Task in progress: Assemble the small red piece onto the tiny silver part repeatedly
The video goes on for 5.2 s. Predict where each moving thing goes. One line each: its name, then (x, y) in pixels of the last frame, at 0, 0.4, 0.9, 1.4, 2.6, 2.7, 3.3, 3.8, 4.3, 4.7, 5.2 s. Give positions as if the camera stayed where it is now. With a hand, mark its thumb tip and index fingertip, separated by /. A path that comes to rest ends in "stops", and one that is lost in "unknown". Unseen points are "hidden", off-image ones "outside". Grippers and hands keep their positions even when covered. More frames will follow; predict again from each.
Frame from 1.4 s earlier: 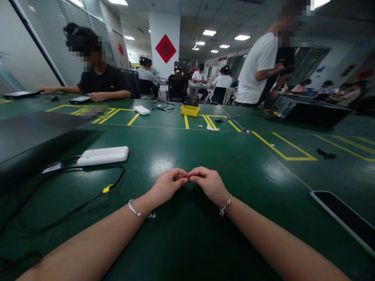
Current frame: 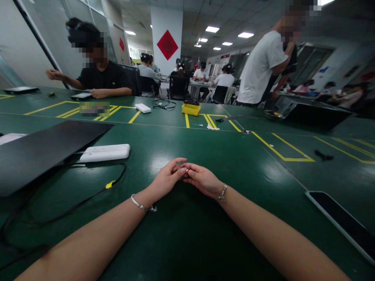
small red piece: (188, 172) (188, 170) hidden hidden hidden hidden (263, 172) stops
tiny silver part: (186, 171) (186, 170) (186, 172) (185, 172) hidden hidden (257, 169) (257, 166) (258, 164) (258, 162) (256, 160)
left hand: (185, 170)/(187, 162) (185, 175)/(190, 166) (185, 174)/(189, 166) (185, 174)/(188, 169) (182, 173)/(185, 169) (182, 174)/(186, 171) stops
right hand: (188, 173)/(182, 167) (189, 172)/(183, 167) (188, 171)/(182, 166) (188, 174)/(184, 165) (239, 164)/(237, 163) (248, 166)/(245, 166) (230, 162)/(227, 157) (236, 163)/(234, 157) (258, 168)/(255, 166) (260, 166)/(258, 165) (255, 164)/(254, 161)

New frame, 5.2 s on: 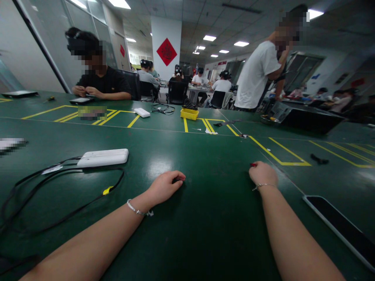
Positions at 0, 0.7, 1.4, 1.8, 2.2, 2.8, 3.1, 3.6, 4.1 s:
small red piece: (259, 177) (259, 177) (214, 168) (189, 172) (186, 172) (187, 174) (187, 176) (187, 176) (190, 181)
tiny silver part: (253, 165) (186, 179) (180, 173) (184, 175) (182, 173) (183, 175) (184, 176) (183, 176) (186, 179)
left hand: (181, 182)/(186, 179) (184, 183)/(185, 180) (181, 177)/(179, 173) (184, 179)/(183, 176) (183, 177)/(181, 175) (183, 178)/(182, 176) (184, 179)/(183, 176) (182, 179)/(183, 175) (184, 182)/(187, 178)
right hand: (252, 168)/(251, 166) (195, 176)/(193, 176) (217, 170)/(215, 169) (191, 173)/(193, 169) (188, 175)/(189, 172) (187, 174)/(188, 172) (187, 174)/(188, 173) (186, 176)/(188, 174) (188, 182)/(180, 178)

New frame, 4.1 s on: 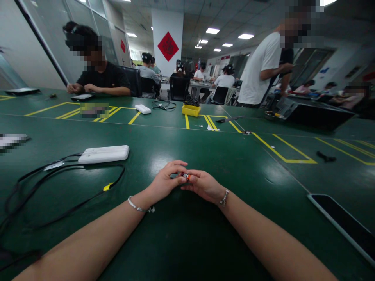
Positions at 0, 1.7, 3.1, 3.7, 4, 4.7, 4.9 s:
small red piece: (190, 178) hidden hidden (268, 178) (268, 178) (231, 174) (220, 173)
tiny silver part: (186, 176) hidden hidden (185, 176) (186, 176) (182, 170) (182, 171)
left hand: (185, 179)/(188, 175) (183, 181)/(188, 180) (185, 184)/(190, 182) (186, 180)/(190, 170) (185, 178)/(187, 175) (180, 173)/(181, 170) (180, 173)/(182, 170)
right hand: (189, 179)/(181, 175) (260, 171)/(264, 169) (262, 173)/(262, 172) (188, 177)/(187, 171) (192, 173)/(190, 170) (233, 169)/(228, 168) (213, 169)/(209, 169)

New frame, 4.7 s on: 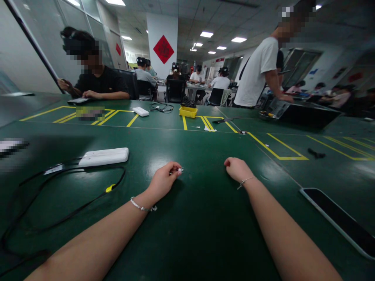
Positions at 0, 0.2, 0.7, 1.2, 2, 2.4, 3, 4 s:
small red piece: (229, 172) (218, 171) (189, 168) (189, 168) (188, 171) (188, 171) (187, 170) (187, 174)
right hand: (230, 168)/(225, 167) (212, 168)/(207, 168) (192, 172)/(190, 166) (189, 171)/(190, 167) (190, 173)/(190, 166) (189, 173)/(190, 167) (189, 174)/(189, 169) (188, 174)/(181, 176)

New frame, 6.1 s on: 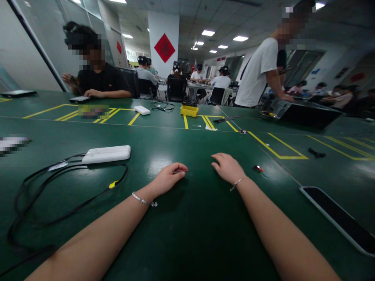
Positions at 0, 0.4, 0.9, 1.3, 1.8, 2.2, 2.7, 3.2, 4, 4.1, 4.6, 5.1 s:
small red piece: (260, 170) (260, 170) (260, 170) (260, 170) (225, 169) (190, 168) (188, 169) (188, 168) (186, 168) stops
tiny silver part: (257, 168) (231, 168) (192, 169) (185, 170) (184, 168) (186, 171) (186, 170) (186, 170) (186, 172) stops
right hand: (216, 165)/(214, 158) (256, 168)/(256, 167) (196, 170)/(189, 162) (213, 163)/(212, 154) (235, 165)/(234, 164) (192, 172)/(191, 165) (193, 172)/(187, 168) (193, 171)/(187, 168) (193, 173)/(186, 169) (192, 174)/(185, 170) (193, 175)/(185, 169) (190, 175)/(185, 163)

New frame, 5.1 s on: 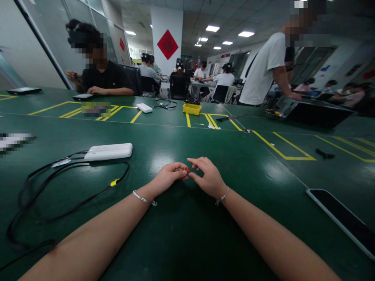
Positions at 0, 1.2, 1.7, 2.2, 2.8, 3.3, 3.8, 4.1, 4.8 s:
small red piece: (187, 170) (188, 173) hidden hidden (267, 170) (267, 170) (267, 170) (267, 170) (227, 160)
tiny silver part: (185, 172) hidden hidden hidden (263, 168) (233, 166) (195, 164) (190, 171) (186, 167)
left hand: (188, 173)/(189, 174) (188, 175)/(188, 176) (188, 174)/(190, 172) (188, 173)/(190, 172) (186, 172)/(188, 166) (186, 172)/(188, 166) (188, 170)/(190, 168) (189, 172)/(189, 171) (186, 168)/(187, 167)
right hand: (192, 174)/(187, 162) (188, 179)/(183, 172) (247, 160)/(252, 161) (246, 159)/(254, 157) (223, 163)/(225, 159) (261, 167)/(258, 165) (199, 166)/(194, 162) (192, 173)/(187, 165) (228, 164)/(226, 162)

